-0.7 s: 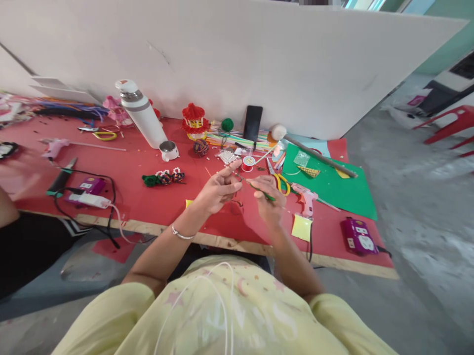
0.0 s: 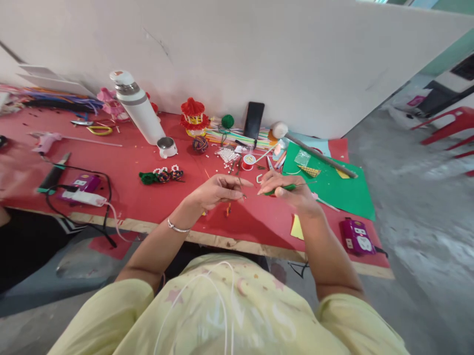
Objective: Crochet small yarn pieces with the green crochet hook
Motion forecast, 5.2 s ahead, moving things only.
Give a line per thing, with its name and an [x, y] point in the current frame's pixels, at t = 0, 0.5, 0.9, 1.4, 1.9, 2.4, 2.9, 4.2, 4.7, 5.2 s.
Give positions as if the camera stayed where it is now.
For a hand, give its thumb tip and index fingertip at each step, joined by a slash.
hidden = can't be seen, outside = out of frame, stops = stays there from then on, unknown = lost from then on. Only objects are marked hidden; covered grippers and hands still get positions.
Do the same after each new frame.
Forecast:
green crochet hook: [281, 189] [261, 203] [281, 191] [269, 190] [261, 203] [280, 192] [263, 193] [267, 191] [265, 198] [282, 191]
small dark yarn piece: [234, 194] [239, 193] [235, 192] [247, 191] [244, 191] [236, 192] [241, 192] [242, 193] [242, 194] [236, 196]
left hand: [243, 196]/[252, 182] [249, 188]/[251, 169] [240, 196]/[249, 185] [258, 191]/[256, 176] [254, 191]/[252, 171] [240, 198]/[246, 191] [245, 191]/[249, 179] [247, 195]/[250, 178] [249, 200]/[253, 174] [235, 205]/[244, 199]
right hand: [271, 193]/[260, 191] [250, 194]/[249, 184] [264, 195]/[259, 186] [264, 186]/[259, 182] [250, 193]/[250, 184] [263, 195]/[258, 189] [257, 189]/[251, 185] [262, 186]/[252, 184] [251, 194]/[250, 184] [264, 197]/[257, 192]

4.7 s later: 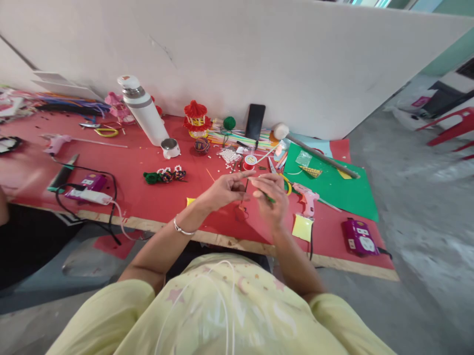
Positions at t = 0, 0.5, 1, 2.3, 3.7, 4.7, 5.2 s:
green crochet hook: [266, 195] [282, 188] [265, 190] [282, 192] [272, 189] [267, 191] [265, 198]
left hand: [250, 197]/[254, 173] [237, 203]/[246, 197] [250, 196]/[253, 189] [239, 199]/[248, 191] [250, 190]/[251, 192] [250, 187]/[251, 172] [252, 187]/[248, 167]
right hand: [252, 191]/[251, 182] [264, 194]/[258, 189] [266, 184]/[257, 182] [266, 196]/[261, 189] [272, 184]/[265, 186] [266, 185]/[259, 184] [258, 192]/[253, 185]

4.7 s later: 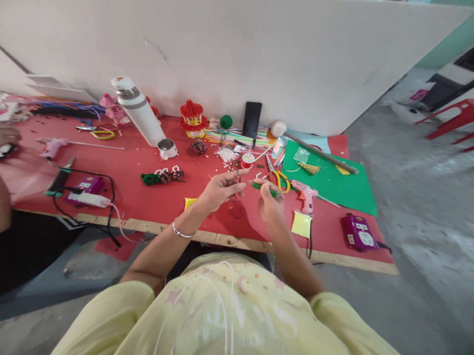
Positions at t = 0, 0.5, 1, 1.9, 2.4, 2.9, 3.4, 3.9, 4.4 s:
green crochet hook: [264, 189] [262, 196] [259, 198] [262, 197] [276, 191] [267, 199] [256, 206] [271, 203] [262, 194]
left hand: [246, 185]/[248, 171] [249, 186]/[244, 165] [249, 186]/[241, 163] [240, 188]/[245, 171] [237, 197]/[247, 188] [239, 191]/[248, 178] [238, 194]/[250, 180] [235, 194]/[246, 185] [253, 193]/[257, 179]
right hand: [263, 183]/[256, 182] [255, 190]/[250, 184] [251, 192]/[247, 183] [247, 195]/[244, 186] [260, 195]/[252, 192] [253, 194]/[248, 188] [242, 200]/[240, 192] [253, 204]/[249, 195] [265, 189]/[253, 183]

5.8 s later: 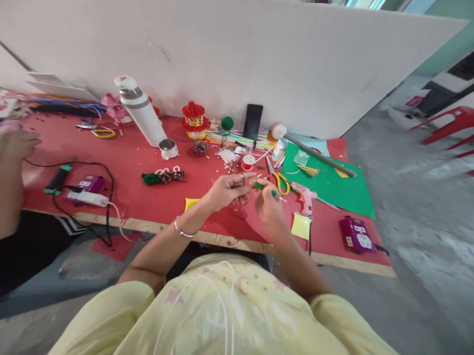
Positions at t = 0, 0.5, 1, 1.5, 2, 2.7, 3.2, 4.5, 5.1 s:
green crochet hook: [265, 189] [271, 189] [264, 196] [266, 190] [269, 190] [269, 191] [283, 187] [270, 188] [274, 193]
left hand: [255, 191]/[259, 180] [247, 188]/[245, 165] [257, 192]/[255, 174] [251, 182]/[253, 174] [251, 180]/[253, 165] [245, 179]/[250, 167] [240, 186]/[249, 181] [248, 187]/[248, 161] [247, 189]/[251, 169]
right hand: [267, 182]/[257, 181] [262, 184]/[256, 181] [253, 189]/[252, 180] [260, 186]/[256, 178] [259, 185]/[254, 177] [252, 189]/[251, 176] [264, 193]/[257, 182] [261, 183]/[256, 177] [256, 191]/[253, 180]

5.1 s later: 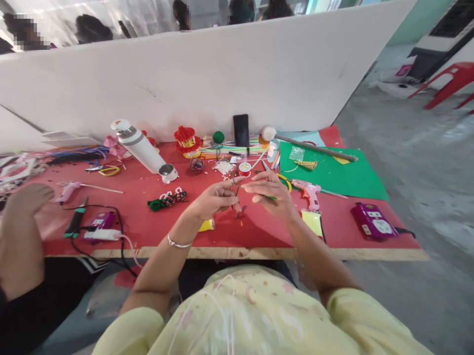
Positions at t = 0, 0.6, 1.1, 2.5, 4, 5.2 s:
green crochet hook: [267, 198] [277, 191] [261, 191] [266, 197] [277, 200] [262, 204]
left hand: [241, 200]/[244, 178] [236, 209]/[248, 193] [252, 196]/[255, 195] [246, 198]/[248, 189] [242, 203]/[244, 198] [245, 195]/[244, 178]
right hand: [250, 200]/[245, 190] [260, 201]/[251, 195] [263, 185]/[252, 184] [257, 196]/[251, 189] [260, 209]/[253, 198] [249, 201]/[246, 190]

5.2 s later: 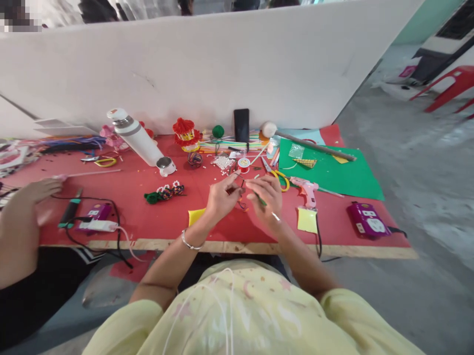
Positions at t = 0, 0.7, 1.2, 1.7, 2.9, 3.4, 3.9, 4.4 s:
green crochet hook: [260, 199] [275, 190] [261, 189] [264, 192] [274, 191] [277, 195] [264, 206] [268, 201]
small dark yarn piece: [241, 193] [233, 194] [244, 193] [236, 192] [232, 196] [231, 198] [233, 200] [235, 199]
left hand: [243, 190]/[243, 173] [235, 198]/[241, 188] [250, 192]/[250, 190] [242, 189]/[242, 175] [239, 199]/[244, 186] [234, 203]/[244, 195] [239, 203]/[243, 198] [238, 200]/[241, 193]
right hand: [246, 195]/[244, 185] [260, 197]/[252, 188] [256, 186]/[250, 179] [256, 188]/[248, 183] [258, 199]/[250, 188] [259, 205]/[250, 195] [247, 205]/[242, 195] [254, 205]/[245, 193]

